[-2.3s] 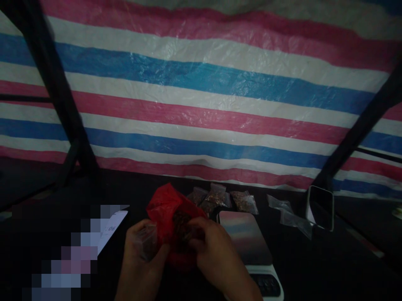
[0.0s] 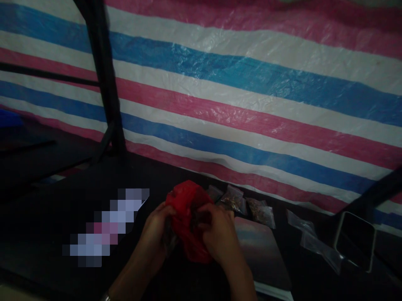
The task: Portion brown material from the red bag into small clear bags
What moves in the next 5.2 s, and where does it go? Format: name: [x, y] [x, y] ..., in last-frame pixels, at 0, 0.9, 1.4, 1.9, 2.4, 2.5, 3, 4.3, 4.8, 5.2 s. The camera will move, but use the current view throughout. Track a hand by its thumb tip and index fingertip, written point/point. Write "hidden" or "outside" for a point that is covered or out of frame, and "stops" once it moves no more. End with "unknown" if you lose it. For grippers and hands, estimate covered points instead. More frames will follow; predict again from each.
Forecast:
red plastic bag: [188, 217] [188, 223] [188, 223] [185, 222] [190, 226] [190, 226] [182, 234] [192, 227] [190, 232] [189, 212]
small clear scoop cup: [200, 219] [181, 213] [199, 213] [197, 214] [201, 213] [203, 208] [175, 210] [203, 219] [201, 219] [190, 210]
small clear zip bag: [169, 236] [165, 222] [155, 222] [155, 221] [158, 216] [160, 215] [160, 220] [170, 219] [166, 216] [172, 218]
left hand: [180, 212]/[178, 205] [187, 218]/[182, 199] [182, 213]/[177, 201] [184, 210]/[177, 199] [185, 207]/[177, 196] [184, 207]/[177, 196] [182, 215]/[176, 196] [181, 210]/[182, 203] [183, 208]/[180, 203] [187, 210]/[184, 200]
right hand: [205, 228]/[197, 212] [194, 218]/[173, 204] [202, 218]/[193, 206] [202, 219]/[192, 208] [205, 219]/[195, 209] [205, 214]/[197, 204] [185, 213]/[166, 204] [209, 225]/[200, 212] [205, 226]/[194, 215] [192, 217]/[185, 204]

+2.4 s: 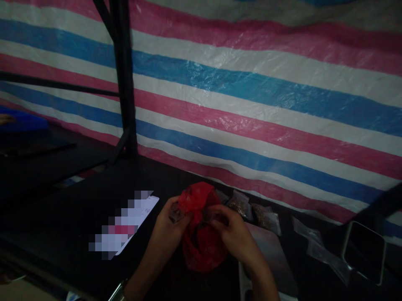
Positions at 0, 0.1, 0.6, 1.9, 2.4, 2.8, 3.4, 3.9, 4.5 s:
red plastic bag: [202, 227] [202, 227] [195, 234] [201, 229] [200, 233] [198, 217] stops
small clear scoop cup: [210, 216] [213, 211] [188, 212] [211, 222] [209, 221] [200, 212] [188, 219] [198, 214] hidden
small clear zip bag: [175, 216] [176, 215] [177, 220] [184, 220] [181, 217] [187, 219] [176, 225] [173, 223] [168, 225]
left hand: [196, 210]/[187, 199] [195, 210]/[188, 199] [193, 217]/[187, 199] [192, 212]/[191, 206] [194, 211]/[190, 205] [197, 212]/[194, 203] [186, 223]/[182, 204] [186, 218]/[175, 203] [177, 224]/[163, 212]
right hand: [213, 222]/[204, 211] [215, 217]/[207, 207] [197, 215]/[179, 206] [217, 229]/[208, 215] [213, 228]/[203, 218] [203, 219]/[196, 206] [195, 226]/[182, 213] [199, 221]/[197, 209] [181, 237]/[176, 233]

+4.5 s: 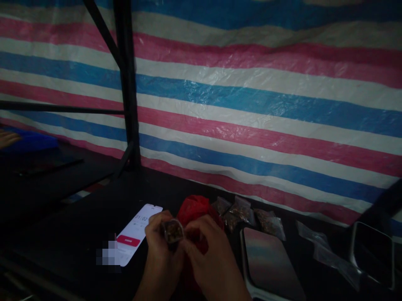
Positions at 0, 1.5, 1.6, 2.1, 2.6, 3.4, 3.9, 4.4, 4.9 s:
small clear zip bag: [173, 232] [273, 257] [273, 257] [275, 257] [273, 253] [241, 234] [241, 235] [238, 233] [237, 230]
left hand: [181, 232]/[168, 221] [223, 246]/[227, 238] [228, 244]/[230, 236] [238, 265]/[245, 253] [234, 242]/[240, 243] [229, 222]/[231, 222] [232, 223]/[233, 224] [230, 223]/[231, 224] [230, 223]/[229, 226]
right hand: [186, 245]/[181, 240] [282, 243]/[274, 246] [283, 242]/[275, 245] [295, 233]/[285, 238] [281, 234]/[274, 236] [247, 220]/[248, 216] [242, 221]/[243, 213] [241, 218]/[239, 212] [235, 221]/[235, 210]

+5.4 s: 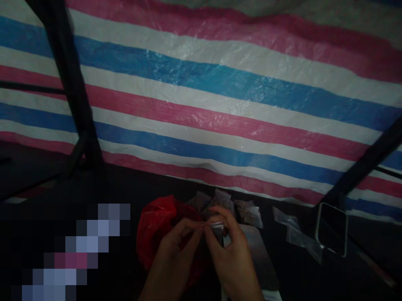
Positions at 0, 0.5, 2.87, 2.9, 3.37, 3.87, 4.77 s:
red plastic bag: [162, 227] [162, 227] [162, 227] [162, 227] [172, 221] [181, 229] [189, 246]
small clear zip bag: [214, 230] [217, 200] stops
small clear zip bag: [305, 243] [305, 243] [188, 241] [186, 241] [150, 237] [158, 238] [170, 238]
left hand: [205, 225]/[207, 231] [171, 210]/[175, 205] unknown
right hand: [206, 225]/[207, 210] [224, 194]/[224, 189] [213, 230]/[207, 224] [209, 228]/[201, 224] [172, 258]/[149, 246] [208, 251]/[195, 239] [213, 257]/[194, 235]

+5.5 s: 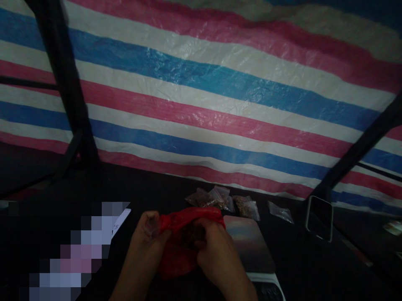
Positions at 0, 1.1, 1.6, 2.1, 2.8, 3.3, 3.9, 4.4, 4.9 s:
red plastic bag: [185, 238] [181, 240] [177, 240] [176, 234] stops
small clear scoop cup: [192, 234] hidden [190, 233] [193, 225] [198, 224] [198, 224] [199, 225] [200, 217] [191, 219]
small clear zip bag: [151, 226] [151, 224] [146, 226] [126, 222] [172, 225] [176, 226] [180, 222] [181, 221] [185, 224]
left hand: [172, 228]/[162, 218] [170, 224]/[161, 219] [166, 224]/[155, 216] [141, 214]/[128, 201] [182, 218]/[166, 206] [184, 218]/[176, 206] [185, 221]/[175, 207] [178, 222]/[181, 208] [187, 230]/[188, 212]

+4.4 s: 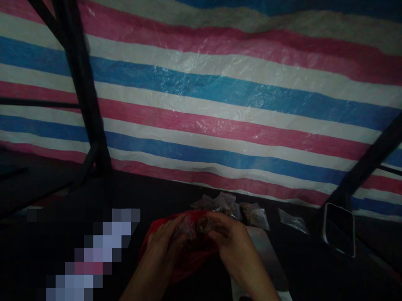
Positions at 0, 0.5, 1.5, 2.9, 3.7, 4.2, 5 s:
red plastic bag: [182, 244] [182, 244] [184, 246] [184, 229] [182, 225] [176, 220] [172, 222]
small clear scoop cup: [205, 225] [195, 227] [196, 236] hidden [191, 237] [188, 231] [186, 239]
small clear zip bag: [187, 229] [189, 232] [170, 230] [161, 248] [150, 244] [177, 243] [159, 238]
left hand: [183, 230]/[186, 216] [192, 239]/[193, 220] [176, 222]/[180, 224] [177, 250]/[163, 232] [176, 243]/[161, 229] [185, 241]/[182, 228] [174, 234]/[165, 226]
right hand: [208, 235]/[198, 216] [208, 240]/[179, 218] [212, 247]/[190, 229] [208, 257]/[188, 242] [197, 253]/[184, 233] [197, 244]/[178, 224] [200, 250]/[177, 235]

